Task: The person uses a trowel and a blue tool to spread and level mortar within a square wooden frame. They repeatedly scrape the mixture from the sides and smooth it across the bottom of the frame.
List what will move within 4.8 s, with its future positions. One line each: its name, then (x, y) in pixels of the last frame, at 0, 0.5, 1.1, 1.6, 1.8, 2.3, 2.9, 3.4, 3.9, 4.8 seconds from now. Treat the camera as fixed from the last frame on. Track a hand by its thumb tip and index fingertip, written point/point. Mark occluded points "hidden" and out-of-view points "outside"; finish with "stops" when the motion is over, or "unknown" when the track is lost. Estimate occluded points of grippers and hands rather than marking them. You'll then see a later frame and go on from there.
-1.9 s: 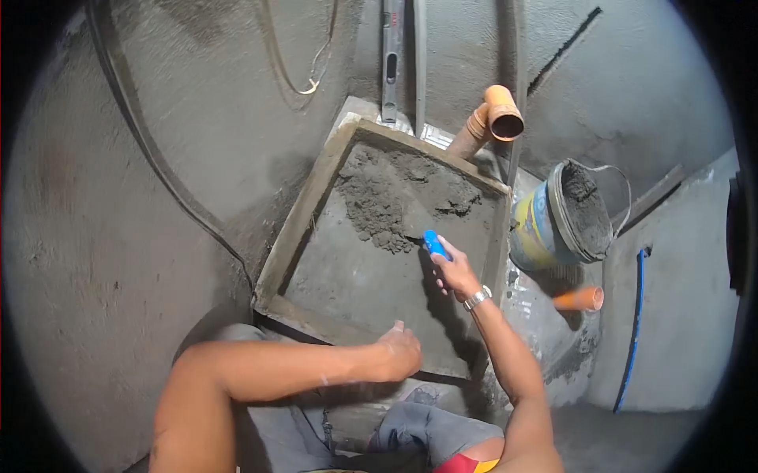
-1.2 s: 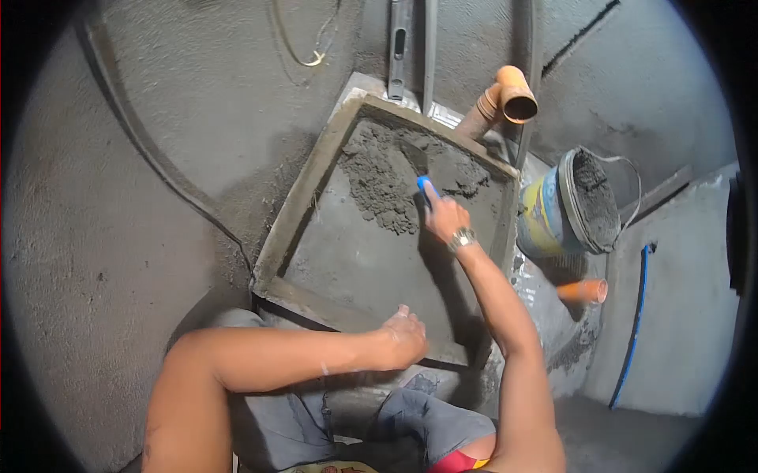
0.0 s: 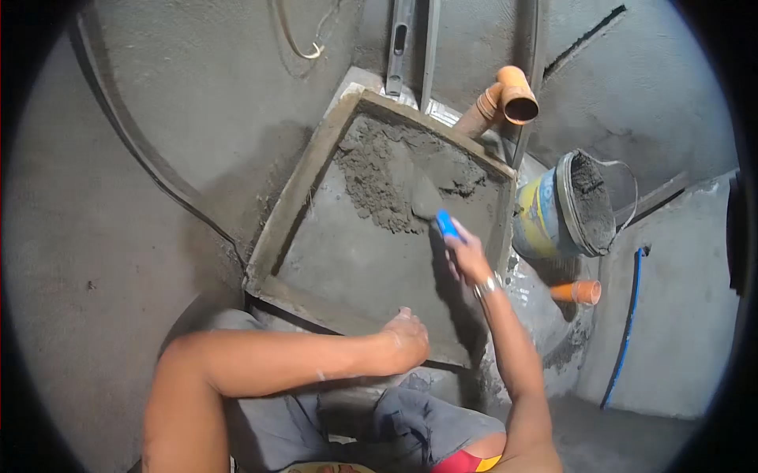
trowel with blue handle: (439, 216) (421, 221) (434, 256) (453, 247) (466, 237) (470, 245) (462, 238) (452, 242) (470, 262) (474, 258)
left hand: (398, 358)/(403, 349) (403, 309)/(404, 293) (378, 359)/(383, 346) (404, 375)/(407, 365) (411, 394)/(409, 386) (400, 399)/(399, 395) (385, 399)/(388, 396) (377, 397)/(377, 392) stops
right hand: (447, 236)/(449, 218) (433, 249)/(430, 226) (440, 280)/(449, 270) (452, 254)/(456, 263) (458, 246)/(463, 252) (466, 251)/(475, 254) (454, 248)/(463, 248) (449, 252)/(457, 249) (466, 267)/(474, 263) (472, 267)/(479, 265)

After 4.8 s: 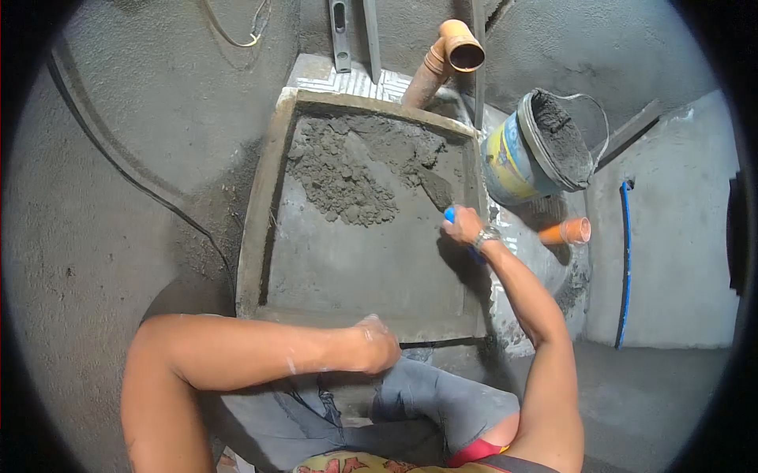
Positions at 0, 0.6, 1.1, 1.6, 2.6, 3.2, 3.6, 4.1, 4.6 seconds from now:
trowel with blue handle: (448, 212) (448, 212) (437, 211) (408, 204) (400, 169) (418, 162) (414, 181) (416, 185) (380, 127)
right hand: (447, 221)/(455, 217) (452, 225)/(459, 216) (437, 222)/(443, 215) (411, 213)/(420, 210) (402, 181)/(411, 177) (417, 181)/(426, 179) (414, 191)/(425, 190) (415, 194)/(425, 194) (392, 128)/(397, 126)

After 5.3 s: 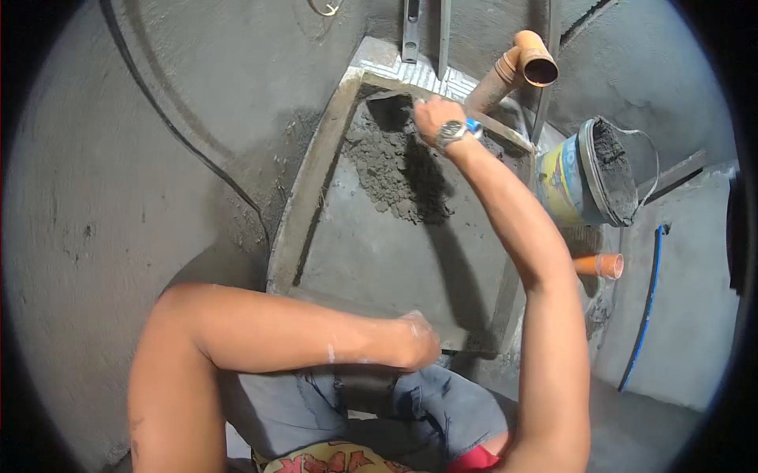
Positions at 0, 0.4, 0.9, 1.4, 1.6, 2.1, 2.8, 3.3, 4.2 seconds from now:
trowel with blue handle: (417, 104) (484, 136) (462, 174) (459, 172) (490, 179) (478, 176) (451, 156) (451, 152) (452, 184)
right hand: (425, 112)/(429, 115) (495, 145)/(499, 141) (465, 183)/(477, 175) (463, 184)/(471, 180) (488, 188)/(495, 188) (479, 186)/(488, 182) (454, 166)/(462, 164) (453, 163)/(462, 162) (455, 193)/(465, 191)

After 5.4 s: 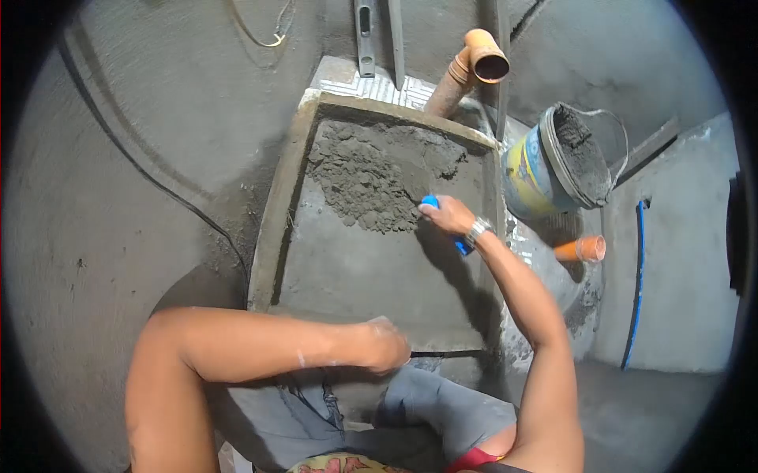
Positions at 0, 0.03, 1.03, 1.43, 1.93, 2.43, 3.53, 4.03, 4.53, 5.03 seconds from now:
trowel with blue handle: (428, 200) (429, 202) (417, 189) (413, 171) (405, 184) (451, 214) (433, 200) (456, 230) (438, 216) (441, 196)
left hand: (379, 365)/(381, 360) (381, 362)/(384, 358) (376, 359)/(380, 356) (377, 361)/(384, 359) (378, 364)/(382, 360) (384, 359)/(388, 356) (388, 353)/(390, 352) (386, 352)/(391, 347) (378, 356)/(381, 350) (376, 363)/(381, 356)
right hand: (423, 206)/(433, 208) (424, 206)/(433, 213) (414, 194)/(427, 204) (407, 178)/(419, 184) (405, 193)/(418, 194) (449, 213)/(456, 228) (428, 191)/(437, 212) (451, 230)/(459, 244) (436, 220)/(447, 236) (437, 206)/(448, 214)

